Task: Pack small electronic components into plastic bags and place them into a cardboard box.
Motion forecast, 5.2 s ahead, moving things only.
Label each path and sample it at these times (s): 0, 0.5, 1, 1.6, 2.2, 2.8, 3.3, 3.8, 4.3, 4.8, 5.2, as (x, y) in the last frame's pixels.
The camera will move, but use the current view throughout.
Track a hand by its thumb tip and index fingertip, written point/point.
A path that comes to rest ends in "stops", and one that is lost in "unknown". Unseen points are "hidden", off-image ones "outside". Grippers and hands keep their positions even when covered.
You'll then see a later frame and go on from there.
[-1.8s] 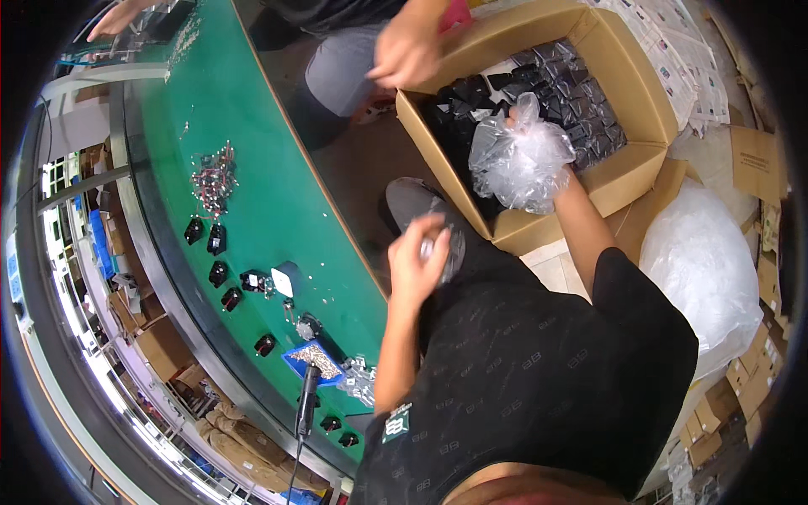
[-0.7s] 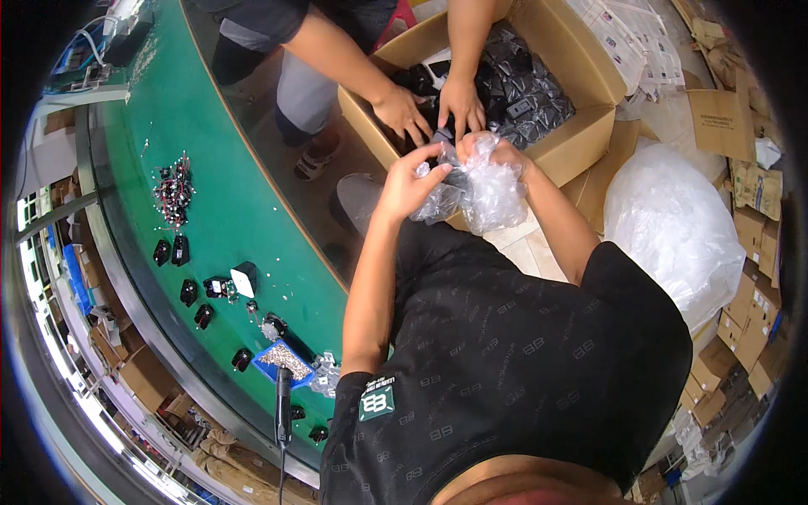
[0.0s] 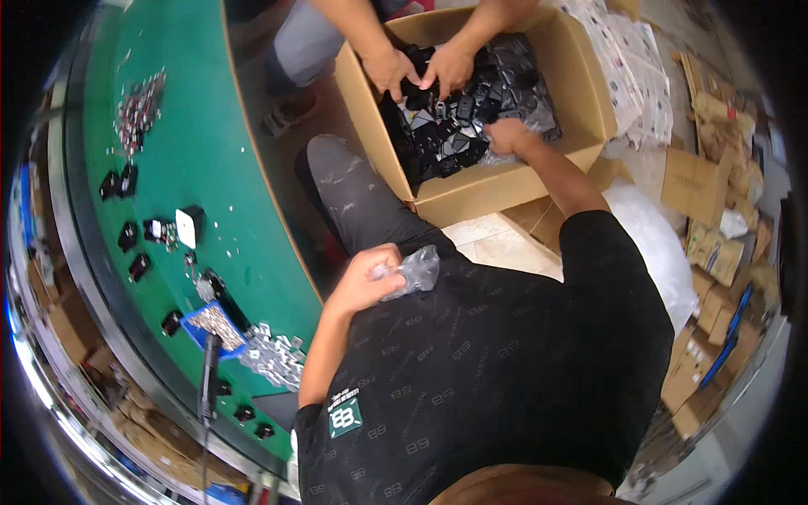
bunch of clear plastic bags: (508, 146) hidden hidden hidden hidden (518, 109) (518, 119) (521, 105) (490, 92) (484, 116) (479, 112)
small crumpled wad of clear plastic bags: (412, 271) (387, 271) (307, 367) (270, 411) (281, 416) (297, 422) (217, 285) (224, 299) (318, 290) (317, 286) (314, 284)
black plastic housing with wires: (264, 431) (264, 431) (258, 422) (252, 412) (232, 390) (285, 411) (220, 263) (225, 247) stops
left hand: (398, 277)/(388, 278) (392, 285)/(399, 265) (240, 420)/(253, 425) (245, 411)/(250, 418) (237, 379)/(233, 379) (277, 410)/(261, 410) (228, 266)/(189, 257) (228, 272)/(191, 268) (313, 273)/(307, 263) (314, 271)/(299, 259) (315, 270)/(294, 257)
right hand: (496, 146)/(490, 137) (500, 147)/(492, 128) (495, 135)/(489, 106) (497, 128)/(499, 104) (503, 132)/(508, 117) (521, 92)/(533, 85) (488, 125)/(475, 107) (486, 107)/(486, 101) (495, 80)/(487, 80) (476, 97)/(472, 91) (481, 93)/(483, 89)

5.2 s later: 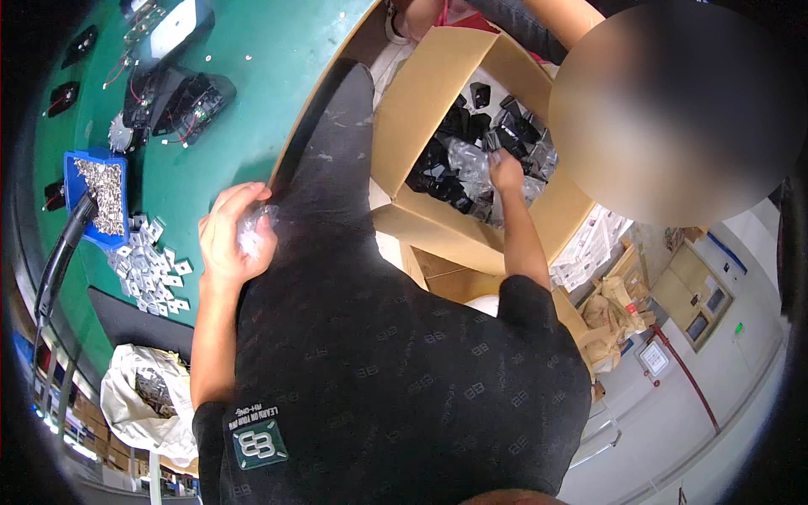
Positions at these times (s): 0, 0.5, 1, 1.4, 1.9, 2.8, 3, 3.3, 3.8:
bunch of clear plastic bags: (475, 168) (474, 177) (499, 126) (499, 138) (536, 150) (510, 133) (524, 149) (519, 168) (513, 203)
small crumpled wad of clear plastic bags: (255, 232) (252, 230) (254, 228) (252, 230) (254, 227) (251, 229) (253, 225) (376, 186) (477, 155)
left hand: (262, 213)/(257, 185) (260, 212)/(253, 194) (261, 208)/(259, 189) (261, 209)/(260, 190) (263, 211)/(262, 189) (260, 208)/(260, 183) (262, 203)/(265, 186) (400, 184)/(412, 173) (519, 168)/(527, 162)
right hand: (492, 158)/(495, 157) (490, 167)/(484, 156) (508, 124)/(509, 117) (505, 120)/(507, 123) (552, 133)/(551, 135) (525, 120)/(529, 112) (539, 134)/(535, 127) (534, 153)/(532, 146) (526, 185)/(526, 177)

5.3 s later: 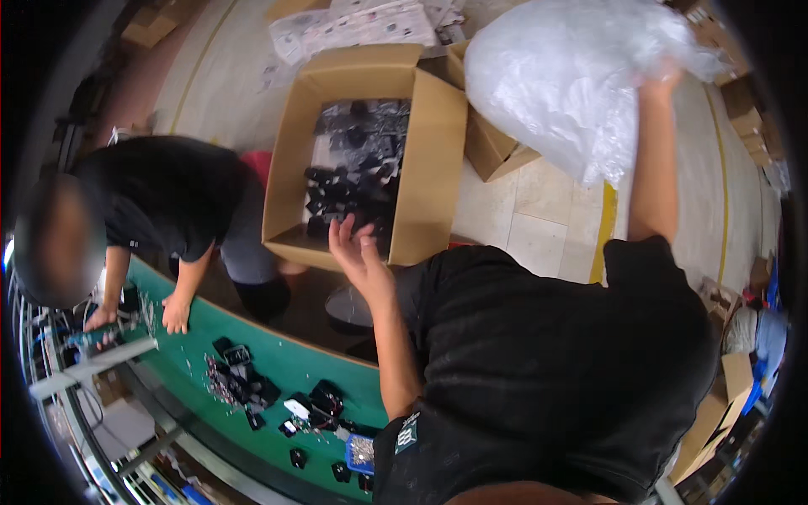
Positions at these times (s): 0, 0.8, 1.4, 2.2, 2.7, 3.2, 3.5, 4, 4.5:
left hand: (364, 238)/(334, 221) (360, 354)/(349, 348) (348, 342)/(343, 336) (369, 350)/(366, 348) stops
right hand: (638, 54)/(638, 50) (539, 44)/(541, 40) outside (362, 165)/(349, 153) (354, 150)/(343, 152) (331, 144)/(332, 144) (323, 126)/(321, 126) (367, 148)/(368, 146) (340, 128)/(344, 127)

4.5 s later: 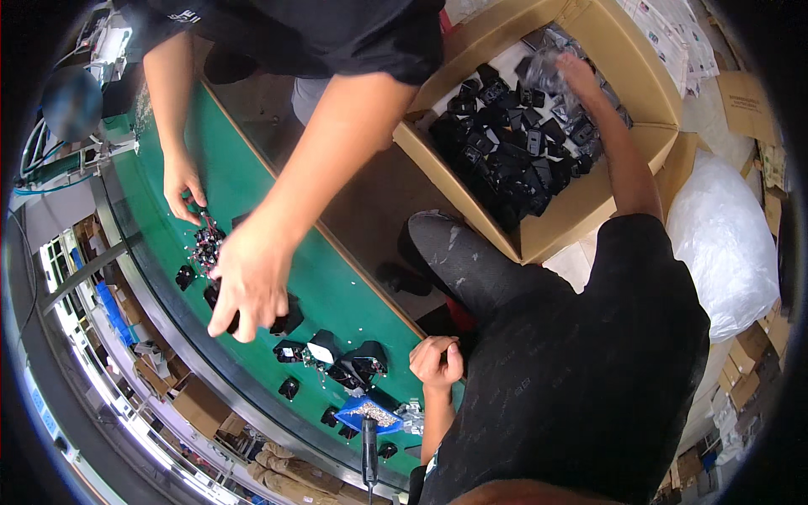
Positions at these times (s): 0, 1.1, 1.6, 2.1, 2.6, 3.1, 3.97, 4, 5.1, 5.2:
bunch of clear plastic bags: (545, 71) (566, 107) (567, 121) (567, 92) (585, 146) (576, 120) (534, 61) (532, 59) (560, 78) (555, 74)
right hand: (551, 64)/(551, 64) (556, 83)/(557, 83) (568, 134)/(569, 129) (573, 72)/(567, 73) (584, 153)/(582, 146) (567, 100)/(567, 90) (524, 62)/(540, 48) (526, 58)/(542, 47) (543, 65)/(544, 61) (550, 66)/(551, 64)

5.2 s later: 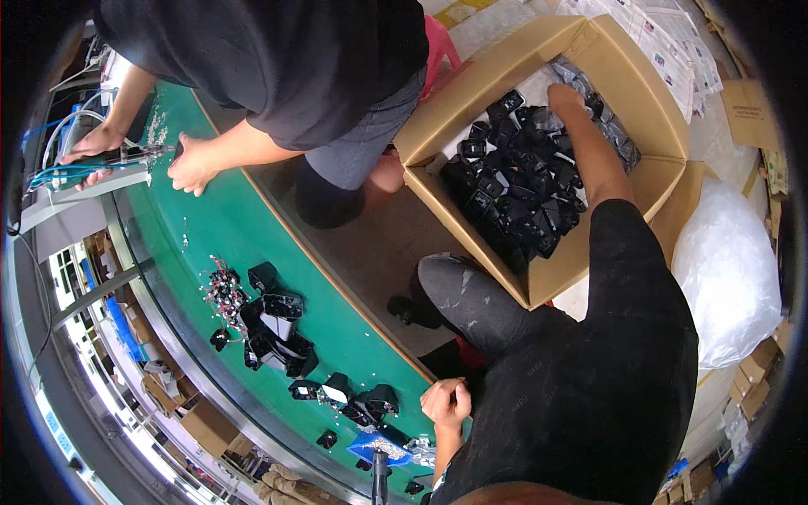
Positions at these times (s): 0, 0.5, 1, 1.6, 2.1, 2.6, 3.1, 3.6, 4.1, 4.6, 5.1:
bunch of clear plastic bags: (558, 106) (538, 99) (560, 128) (587, 128) (588, 145) (570, 136) (594, 166) (592, 160) (609, 175) (582, 170) (602, 176)
right hand: (553, 99)/(554, 96) (549, 79)/(552, 79) (554, 113)/(549, 105) (573, 101)/(576, 95) (577, 122)/(571, 116) (566, 107)/(570, 107) (592, 141)/(588, 129) (583, 137)/(585, 135) (594, 157)/(595, 150) (572, 153)/(571, 142) (592, 172)/(595, 164)

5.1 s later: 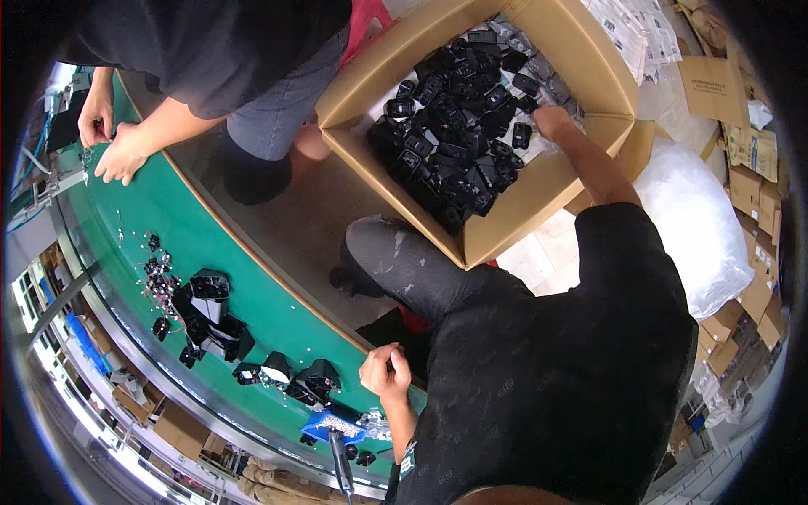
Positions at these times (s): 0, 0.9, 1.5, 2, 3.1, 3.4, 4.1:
bunch of clear plastic bags: (548, 134) (560, 126) (549, 106) (558, 111) (532, 98) (519, 112) (525, 84)
right hand: (537, 129)/(540, 121) (552, 111)/(556, 109) (545, 78)/(546, 77) (554, 87)/(554, 88) (529, 69)/(532, 66) (501, 84)/(504, 84) (522, 56)/(525, 56)

